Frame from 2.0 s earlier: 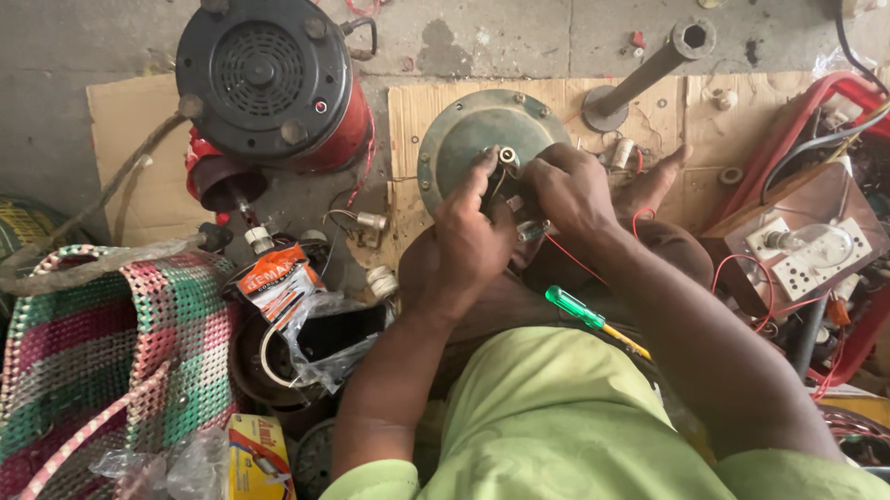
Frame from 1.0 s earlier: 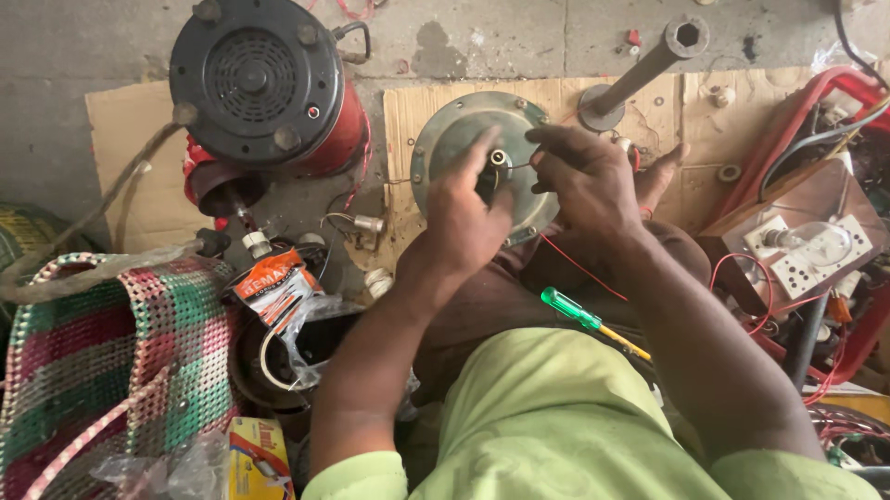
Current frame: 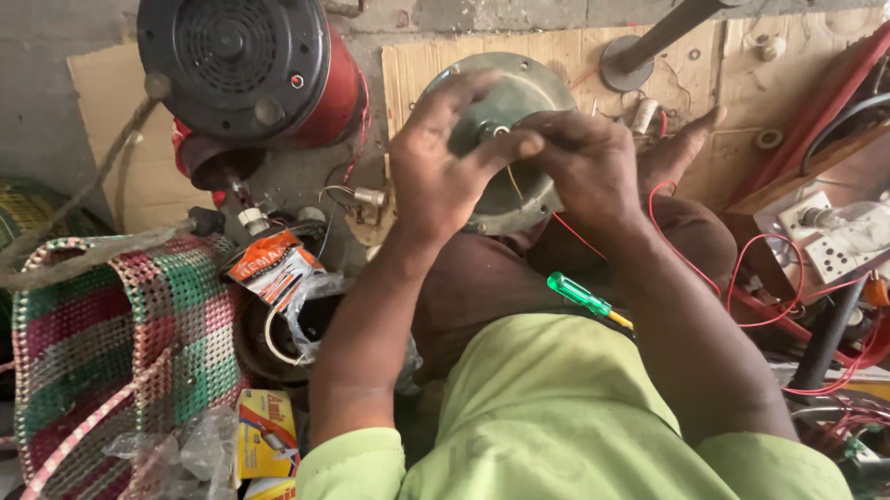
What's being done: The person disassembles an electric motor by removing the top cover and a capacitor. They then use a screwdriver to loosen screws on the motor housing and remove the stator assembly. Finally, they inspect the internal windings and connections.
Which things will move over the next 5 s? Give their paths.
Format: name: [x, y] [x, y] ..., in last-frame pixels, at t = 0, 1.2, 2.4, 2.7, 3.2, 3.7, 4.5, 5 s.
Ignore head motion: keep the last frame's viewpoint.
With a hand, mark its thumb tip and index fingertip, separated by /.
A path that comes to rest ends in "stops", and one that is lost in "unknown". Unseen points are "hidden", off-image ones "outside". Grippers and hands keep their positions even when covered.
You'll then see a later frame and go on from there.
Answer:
left hand: [533, 142]/[505, 100] [493, 160]/[488, 119] stops
right hand: [528, 145]/[523, 133] [526, 155]/[526, 142] [522, 151]/[533, 136] [522, 152]/[526, 142] [528, 150]/[534, 143] [522, 143]/[518, 142] [528, 140]/[522, 128] [512, 145]/[505, 128]

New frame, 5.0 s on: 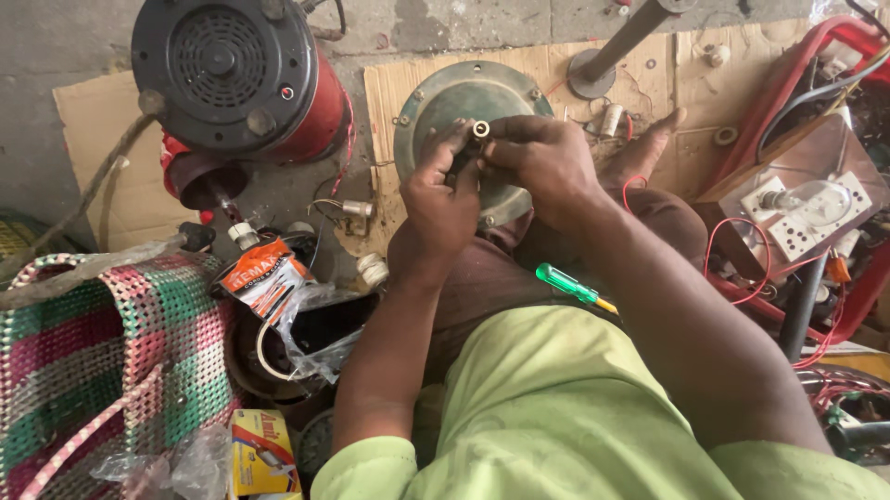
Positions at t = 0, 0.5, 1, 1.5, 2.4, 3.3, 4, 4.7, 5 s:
left hand: [473, 158]/[470, 123] [472, 159]/[469, 123] [484, 152]/[474, 111] [478, 127]/[478, 119] [434, 134]/[435, 116] [494, 133]/[503, 123] [481, 130]/[482, 122] [503, 122]/[491, 113] [484, 123]/[474, 113]
right hand: [493, 146]/[485, 132] [502, 142]/[494, 133] [493, 152]/[488, 131] [492, 161]/[491, 145] [491, 186]/[484, 165] [502, 122]/[519, 130] [487, 115]/[488, 102] [512, 132]/[504, 116] [499, 122]/[498, 104]

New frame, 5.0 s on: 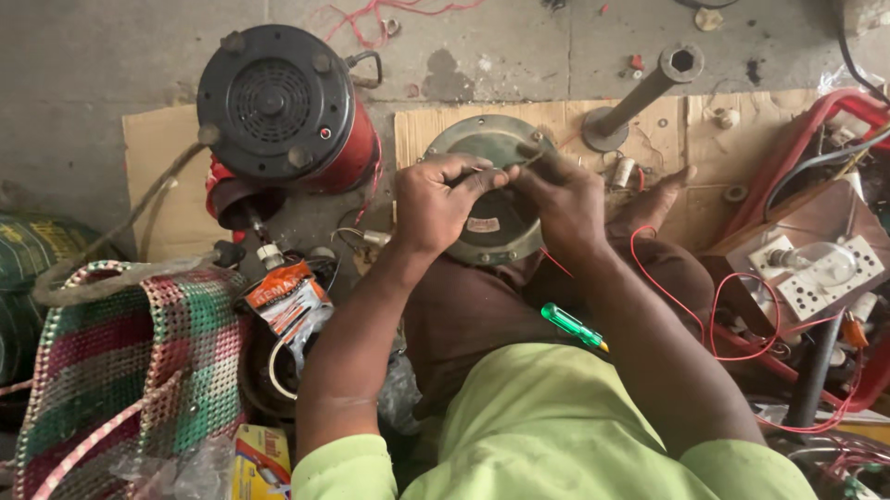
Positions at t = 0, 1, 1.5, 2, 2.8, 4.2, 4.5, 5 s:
left hand: [499, 171]/[491, 161] [495, 173]/[487, 168] [497, 174]/[488, 168] [496, 173]/[489, 167] [493, 174]/[487, 167] [484, 184]/[486, 172] stops
right hand: [514, 171]/[515, 154] [517, 209]/[514, 204] [512, 204]/[513, 194] [512, 188]/[512, 177] [520, 183]/[511, 180] [508, 189]/[501, 175] stops

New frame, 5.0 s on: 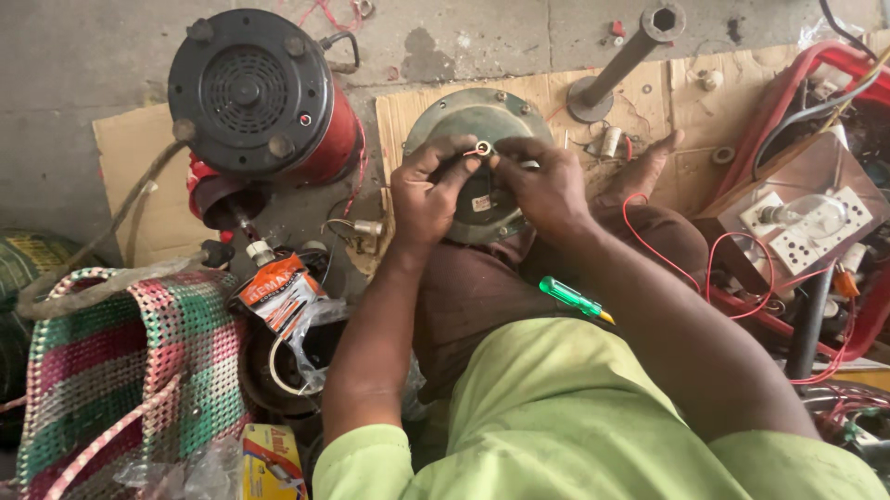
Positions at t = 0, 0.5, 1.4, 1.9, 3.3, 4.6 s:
left hand: [474, 161]/[470, 144] [473, 160]/[473, 143] [470, 129]/[473, 131] [430, 128]/[435, 105] [501, 156]/[505, 143] [483, 148]/[477, 136]
right hand: [496, 162]/[494, 154] [492, 163]/[491, 154] [485, 185]/[481, 166] [496, 180]/[495, 161] [523, 112]/[546, 136] [509, 150]/[503, 140]

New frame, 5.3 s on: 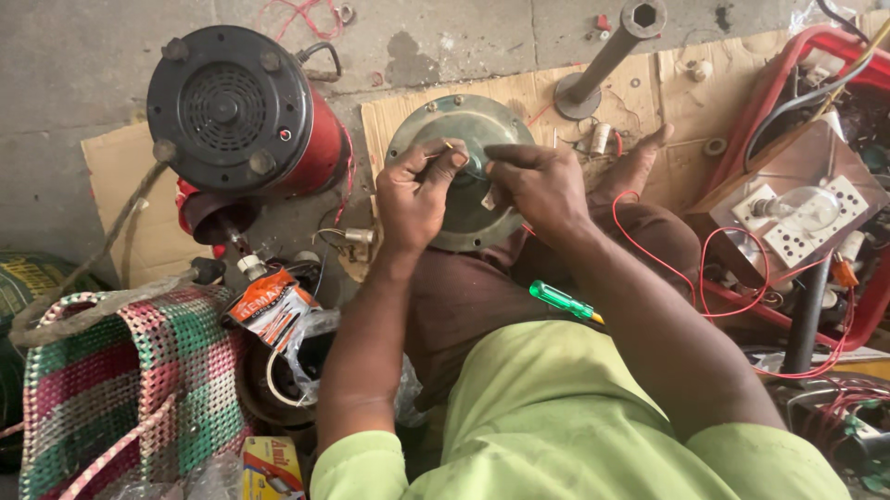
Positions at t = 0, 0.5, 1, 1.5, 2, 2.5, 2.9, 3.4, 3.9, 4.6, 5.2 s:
left hand: [460, 157]/[459, 146] [462, 155]/[459, 143] [464, 154]/[461, 142] [464, 155]/[460, 143] [460, 155]/[458, 143] [453, 165]/[456, 150] [454, 166]/[457, 148] [455, 165]/[457, 148] [453, 164]/[455, 148] [459, 150]/[467, 146] [445, 138]/[450, 135]
right hand: [492, 165]/[488, 154] [490, 184]/[491, 174] [482, 174]/[479, 162] [493, 173]/[495, 168] [488, 163]/[476, 151] [486, 164]/[480, 154] [483, 164]/[474, 156] [478, 167]/[478, 162] [476, 175]/[469, 157] [471, 174]/[469, 158] [467, 194]/[463, 170]

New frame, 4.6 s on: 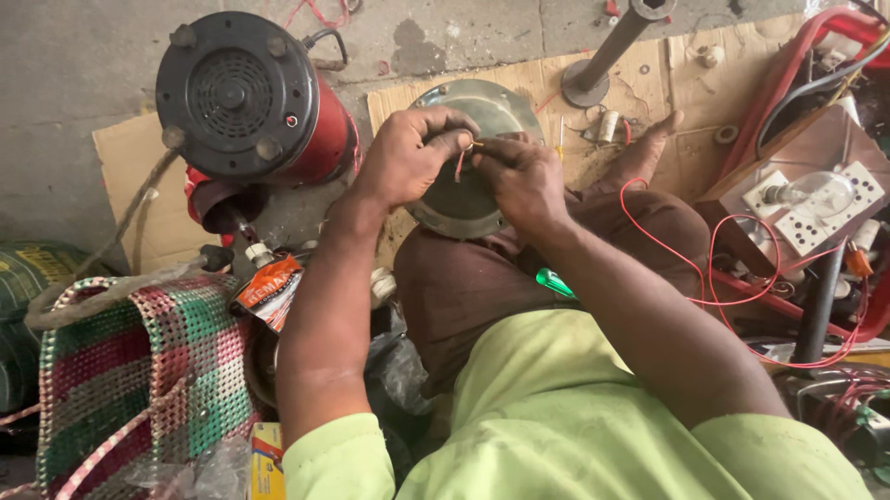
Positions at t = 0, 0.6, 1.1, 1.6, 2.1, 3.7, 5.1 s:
round green metal motor cover: [470, 157] [467, 157] [466, 154] [466, 155] [466, 157] [650, 17] [531, 88]
motor housing with copper-wound stator: hidden hidden hidden hidden hidden [468, 149] [485, 181]
left hand: [466, 136]/[474, 132] [452, 124]/[457, 121] [402, 69]/[404, 60] [454, 131]/[454, 121] [424, 114]/[426, 107] [383, 161]/[355, 131] [429, 212]/[427, 201]
right hand: [478, 162]/[476, 146] [474, 181]/[470, 157] [475, 190]/[467, 152] [474, 194]/[465, 148] [501, 157]/[501, 121] outside [556, 107]/[554, 105]

